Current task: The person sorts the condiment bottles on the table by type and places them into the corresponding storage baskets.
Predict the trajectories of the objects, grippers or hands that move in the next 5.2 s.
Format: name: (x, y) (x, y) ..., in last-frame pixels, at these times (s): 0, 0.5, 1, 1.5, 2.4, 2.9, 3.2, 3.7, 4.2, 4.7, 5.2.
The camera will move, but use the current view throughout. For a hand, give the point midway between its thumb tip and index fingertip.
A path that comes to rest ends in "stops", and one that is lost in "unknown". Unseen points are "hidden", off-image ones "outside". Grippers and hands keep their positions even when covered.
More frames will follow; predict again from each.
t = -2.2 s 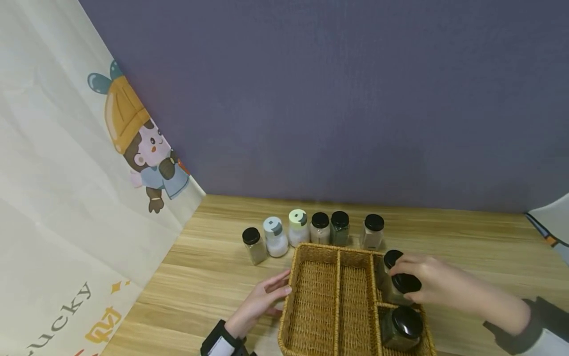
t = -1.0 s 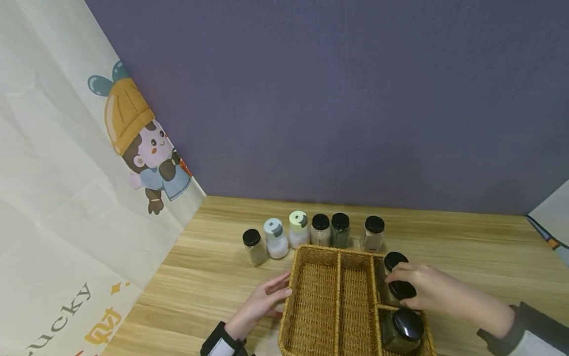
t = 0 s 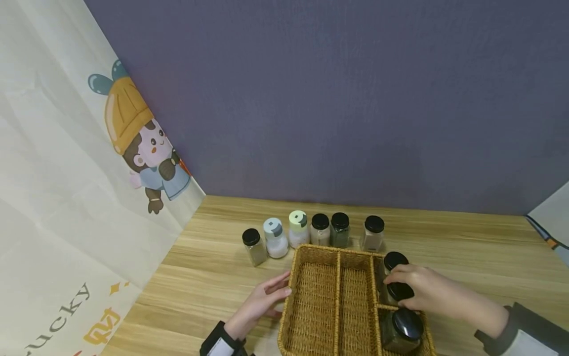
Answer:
right hand: (394, 299) (394, 296) (394, 295) (397, 290) (397, 268) (391, 250) (390, 240) (384, 231) (379, 225) (377, 222) (373, 226)

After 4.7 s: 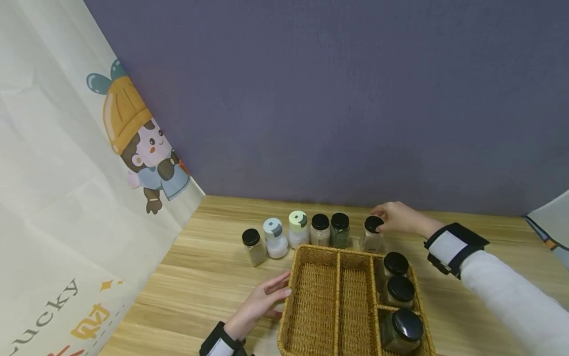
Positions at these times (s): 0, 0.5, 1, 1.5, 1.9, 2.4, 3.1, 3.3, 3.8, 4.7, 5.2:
black-lidded bottle of pinkish-beige powder: (373, 233) (373, 234) (372, 234) (372, 234) (372, 233) (372, 233) (374, 223) (374, 220) (374, 214) (366, 234) (364, 242)
right hand: (377, 223) (373, 226) (373, 227) (372, 228) (373, 228) (373, 226) (375, 214) (375, 210) (372, 207) (364, 227) (362, 236)

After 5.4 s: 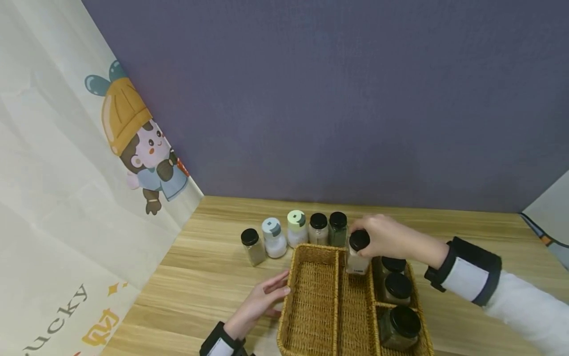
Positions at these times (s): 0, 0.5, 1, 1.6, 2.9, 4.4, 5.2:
black-lidded bottle of pinkish-beige powder: (358, 251) (357, 257) (357, 260) (355, 264) stops
right hand: (357, 245) (356, 251) (357, 254) (356, 258) (354, 260) (415, 256) (433, 301)

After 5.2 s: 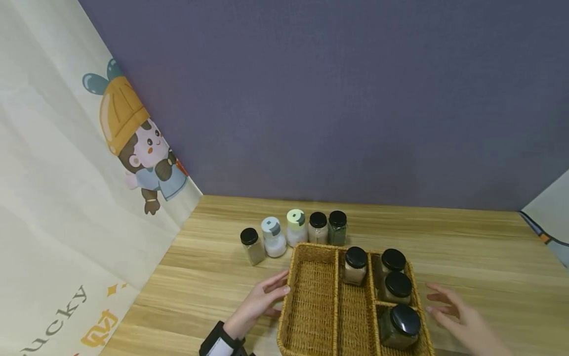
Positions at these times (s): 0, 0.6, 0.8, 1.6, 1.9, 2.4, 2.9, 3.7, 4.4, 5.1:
black-lidded bottle of tan powder: (252, 245) (252, 245) (252, 245) (252, 245) (252, 245) (254, 247) (253, 246) (253, 246) (251, 246) (258, 235)
left hand: (290, 282) (290, 282) (290, 282) (287, 278) (273, 262) (258, 240) (257, 239) (258, 238) (255, 237) (263, 227)
right hand: (433, 299) (428, 317) stops

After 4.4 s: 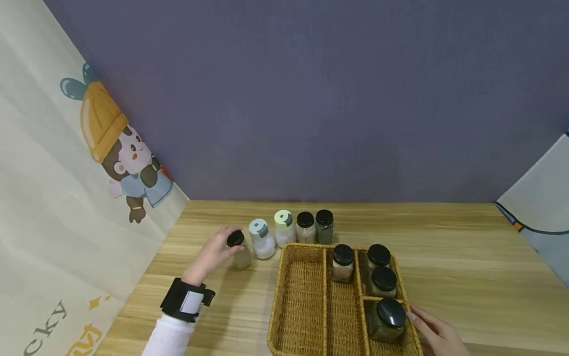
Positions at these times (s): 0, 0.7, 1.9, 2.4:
black-lidded bottle of tan powder: (239, 249) (245, 238) (303, 248) (302, 284)
left hand: (244, 240) (250, 229) (315, 241) (323, 275)
right hand: (412, 312) (413, 311) (413, 311) (408, 338)

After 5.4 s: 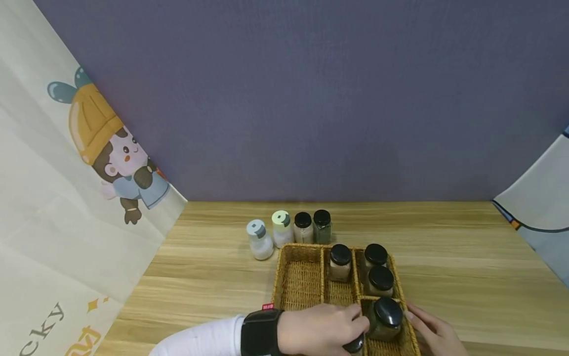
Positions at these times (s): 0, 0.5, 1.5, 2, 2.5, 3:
left hand: (366, 353) (365, 353) (362, 353) (360, 343) (349, 287) (334, 244)

